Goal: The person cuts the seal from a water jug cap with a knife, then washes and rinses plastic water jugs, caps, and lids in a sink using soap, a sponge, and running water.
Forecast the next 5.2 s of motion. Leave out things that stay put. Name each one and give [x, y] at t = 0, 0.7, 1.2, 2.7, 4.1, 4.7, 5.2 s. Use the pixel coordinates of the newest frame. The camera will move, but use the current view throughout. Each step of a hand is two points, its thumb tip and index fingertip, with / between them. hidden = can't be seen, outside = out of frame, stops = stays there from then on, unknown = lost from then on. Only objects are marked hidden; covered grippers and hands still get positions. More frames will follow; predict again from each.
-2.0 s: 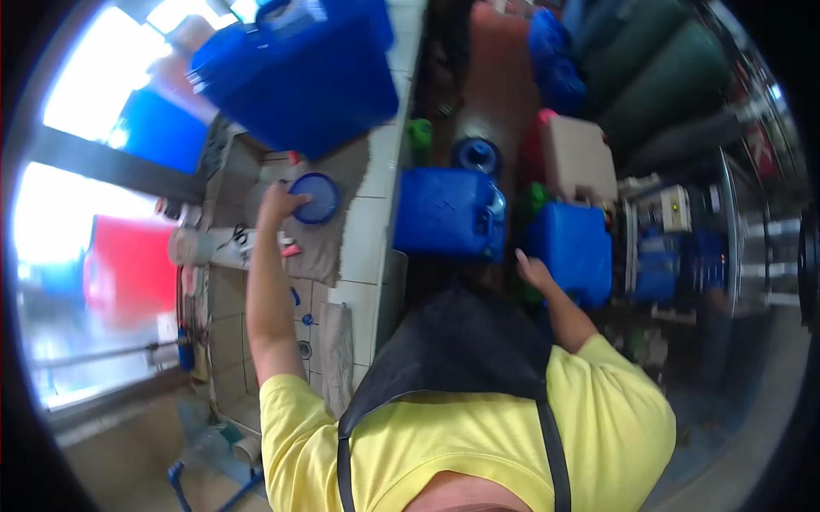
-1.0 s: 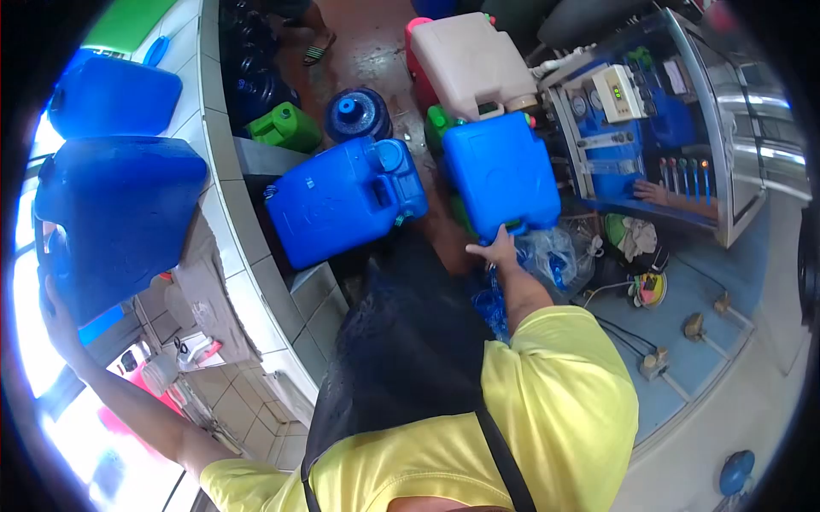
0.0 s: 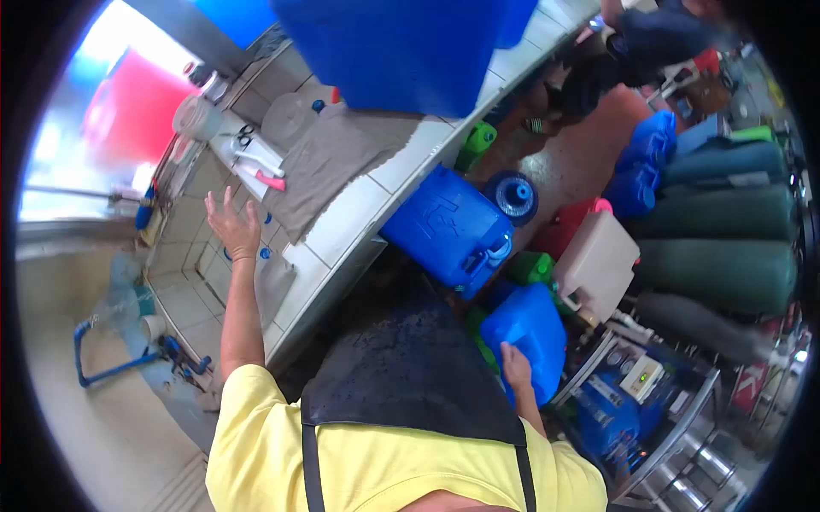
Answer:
blue plastic water jug: [525, 343] [403, 249] [151, 321] [164, 308] [152, 283] [132, 308] [132, 308]
red-handled knife: [259, 175] [259, 175] [259, 175] [259, 175] [265, 171] [198, 253] [195, 284]
small blue screw cap: hidden outside [125, 270] hidden [179, 294] [183, 305] [190, 309]
large round blue lid: hidden hidden [205, 257] [179, 232] [154, 227] [143, 243] [143, 243]
left hand: [250, 202]/[228, 186] [169, 284]/[171, 281] [134, 291]/[138, 287] [157, 292]/[150, 287] [170, 291]/[189, 306] [176, 298]/[182, 305] [180, 307]/[198, 312]
right hand: [504, 343]/[505, 352] [348, 493]/[406, 387] [132, 274]/[142, 258] [165, 280]/[160, 267] [275, 180]/[270, 171] [206, 261]/[206, 253] [199, 285]/[206, 290]

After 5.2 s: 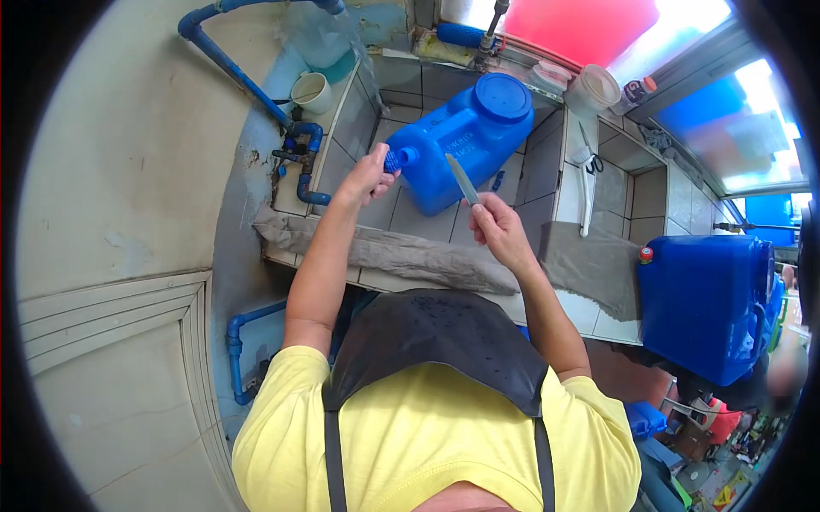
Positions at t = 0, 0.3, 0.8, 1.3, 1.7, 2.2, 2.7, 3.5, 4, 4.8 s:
red-handled knife: [469, 193] [463, 189] [442, 190] [456, 157] [454, 160] [480, 158] [479, 159] [475, 170] [487, 179] [449, 178]
small blue screw cap: [392, 161] [391, 154] [397, 159] [433, 172] [428, 166] [455, 171] [468, 175] [461, 187] [457, 183] [425, 151]
left hand: [385, 143]/[395, 175] [383, 153]/[394, 136] [379, 136]/[412, 152] [419, 151]/[442, 170] [403, 141]/[437, 154] [441, 171]/[444, 161] [453, 175]/[455, 169] [437, 170]/[436, 162] [460, 203]/[471, 167] [413, 142]/[434, 136]
right hand: [476, 204]/[466, 210] [469, 200]/[461, 206] [444, 198]/[441, 200] [455, 175]/[450, 181] [438, 177]/[443, 173] [449, 183]/[467, 178] [470, 183]/[486, 182] [464, 188]/[477, 188] [469, 181]/[468, 185] [454, 189]/[446, 191]

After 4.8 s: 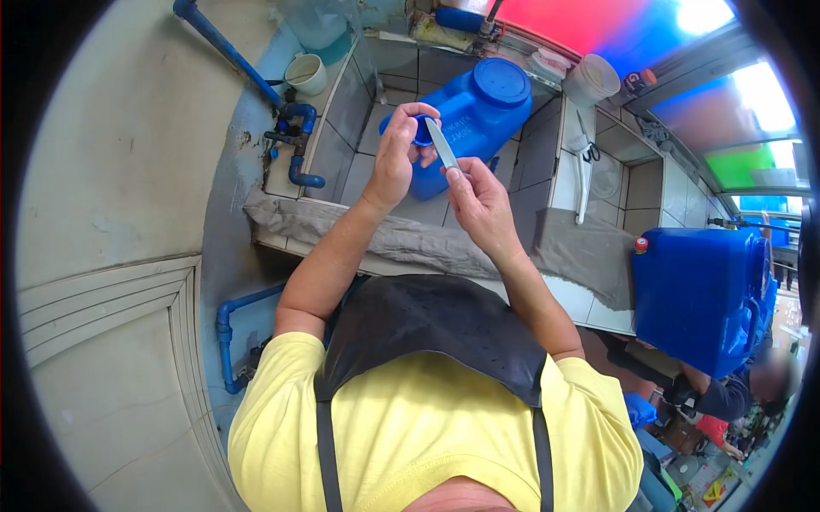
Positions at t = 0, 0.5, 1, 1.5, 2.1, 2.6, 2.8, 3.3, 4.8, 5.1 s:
blue plastic water jug: [464, 124] [464, 124] [464, 124] [464, 124] [464, 124] [464, 124] [464, 124] [461, 110] [423, 101] [419, 106]
red-handled knife: [447, 159] [437, 157] [597, 119] [489, 134] [492, 139] [529, 160] [581, 181] hidden hidden hidden
small blue screw cap: [423, 131] [421, 131] [455, 173] [467, 128] [483, 126] [415, 150] [391, 143] [393, 99] hidden hidden
large round blue lid: [501, 81] [501, 81] [501, 81] [501, 81] [501, 81] [501, 81] [501, 81] [510, 76] [491, 71] [489, 68]
pale soapy sponge: hidden hidden hidden hidden hidden hidden hidden hidden [455, 90] [443, 66]
left hand: [411, 121]/[433, 116] [403, 111]/[428, 119] [446, 160]/[457, 169] [457, 135]/[462, 113] [413, 160]/[421, 140] [424, 162]/[422, 135] [403, 144]/[390, 138] [397, 104]/[395, 87] [415, 76]/[391, 67] [417, 80]/[392, 73]
right hand: [451, 171]/[443, 173] [440, 171]/[431, 179] [584, 117]/[570, 119] [464, 137]/[468, 129] [481, 128]/[483, 128] [523, 175]/[526, 160] [572, 198]/[576, 177] [517, 144]/[548, 122] [454, 88]/[451, 60] [435, 81]/[440, 63]

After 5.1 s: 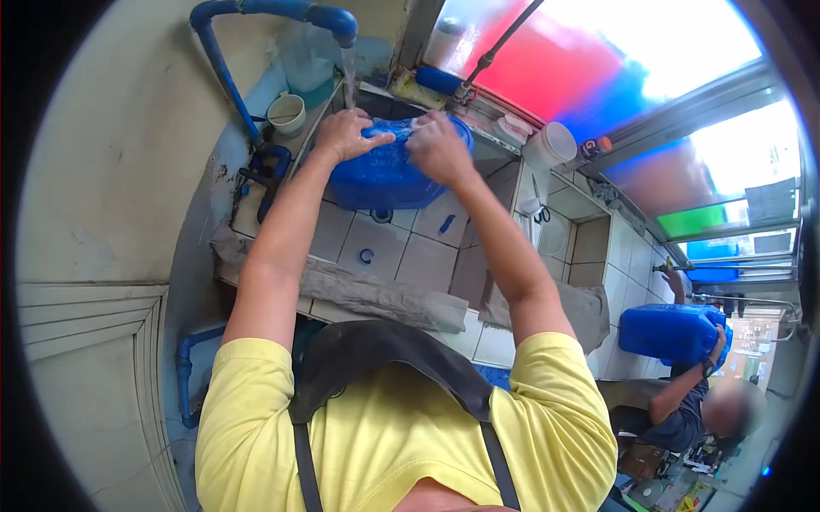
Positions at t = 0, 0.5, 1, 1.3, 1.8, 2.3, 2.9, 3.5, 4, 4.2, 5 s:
blue plastic water jug: [391, 166] [398, 167] [399, 178] [378, 180] [356, 169] [407, 172] [402, 196] [393, 172] [384, 172] [380, 175] [351, 181]
small blue screw cap: hidden hidden hidden [376, 97] [347, 95] [374, 102] [377, 114] [459, 150] [456, 155] [455, 157] [335, 207]
large round blue lid: [459, 134] [446, 141] [454, 155] [378, 194] [325, 197] [355, 194] [336, 212] [329, 156] hidden hidden hidden
pale soapy sponge: [418, 129] [459, 140] [393, 135] [377, 128] [387, 154] [405, 182] [469, 178] [461, 168] [388, 139] [389, 141] [344, 102]
left hand: [391, 140]/[368, 128] [396, 138]/[371, 126] [387, 121]/[380, 111] [354, 120]/[330, 119] [349, 148]/[341, 155] [378, 131]/[368, 139] [352, 168]/[357, 155] [395, 155]/[402, 138] [368, 116]/[354, 103] [369, 114]/[356, 102] [364, 152]/[347, 145]
right hand: [408, 143]/[415, 125] [464, 123]/[475, 128] [377, 158]/[392, 142] [361, 130]/[379, 128] [373, 162]/[390, 139] [403, 186]/[420, 169] [472, 170]/[469, 170] [471, 155]/[467, 148] [381, 136]/[399, 135] [379, 143]/[394, 134] [337, 104]/[350, 97]

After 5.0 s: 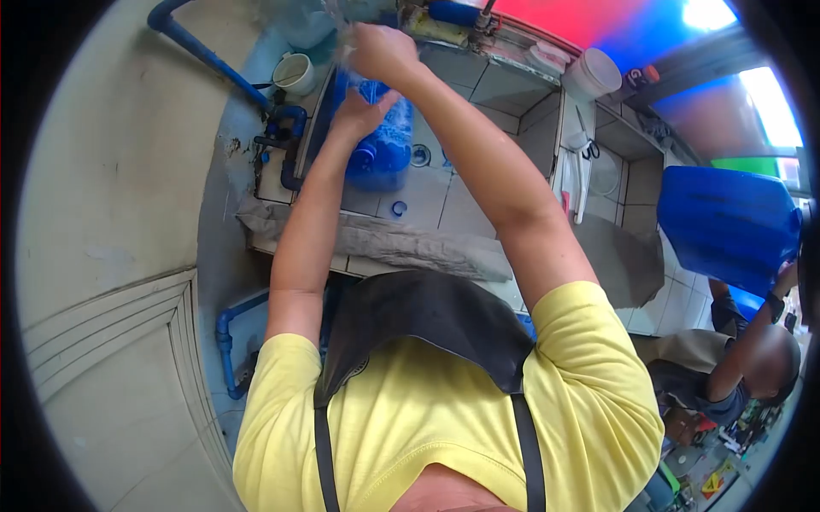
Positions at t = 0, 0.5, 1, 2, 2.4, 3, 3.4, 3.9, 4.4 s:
blue plastic water jug: [375, 128] [415, 117] [430, 111] [435, 130] [431, 146] [443, 119] [407, 104] [404, 108] [386, 126]
small blue screw cap: [363, 157] [360, 171] [363, 151] hidden hidden hidden hidden hidden [406, 162]
large round blue lid: hidden [359, 66] [385, 53] [366, 138] [387, 175] [426, 119] [453, 85] [464, 72] [375, 52]
pale soapy sponge: [348, 49] [445, 149] [473, 142] [515, 148] [501, 112] [526, 83] hidden hidden hidden
left hand: [384, 96]/[366, 92] [372, 114]/[370, 114] [388, 101]/[385, 98] [354, 146]/[361, 134] [359, 160]/[357, 159] [378, 106]/[379, 104] [369, 67]/[373, 43] [390, 75]/[374, 42] [413, 111]/[374, 131]
right hand: [341, 53]/[355, 43] [437, 146]/[453, 129] [467, 136]/[478, 131] [529, 141]/[507, 134] [514, 98]/[506, 106] [534, 84]/[537, 80] [597, 42]/[609, 46] [319, 22]/[322, 36] [388, 76]/[412, 73]

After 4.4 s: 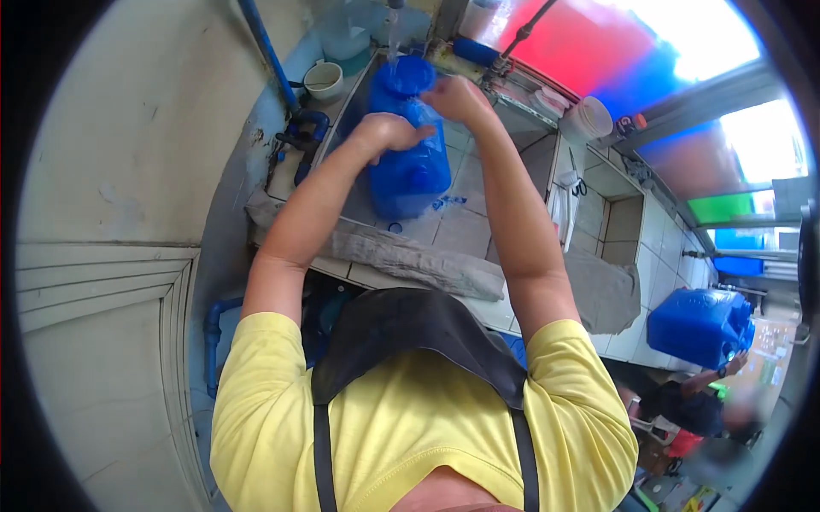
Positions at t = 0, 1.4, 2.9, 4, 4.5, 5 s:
blue plastic water jug: [407, 143] [407, 159] [413, 156] [423, 155] [407, 136] [405, 154]
small blue screw cap: [420, 179] [430, 219] [430, 191] [433, 190] [390, 164] [418, 192]
large round blue lid: [409, 76] [403, 95] [430, 71] [516, 86] [590, 277] [592, 275]
translucent plastic inner lid: hidden hidden hidden [402, 87] [400, 66] [401, 78]
left hand: [435, 134]/[393, 148] [391, 84]/[376, 65] [382, 41]/[404, 49] [420, 89]/[406, 68] [408, 84]/[407, 72] [413, 57]/[413, 64]
right hand: [416, 99]/[436, 101] [415, 152]/[425, 138] [418, 76]/[427, 77] [489, 104]/[498, 85] [603, 278]/[605, 271] [522, 170]/[532, 160]

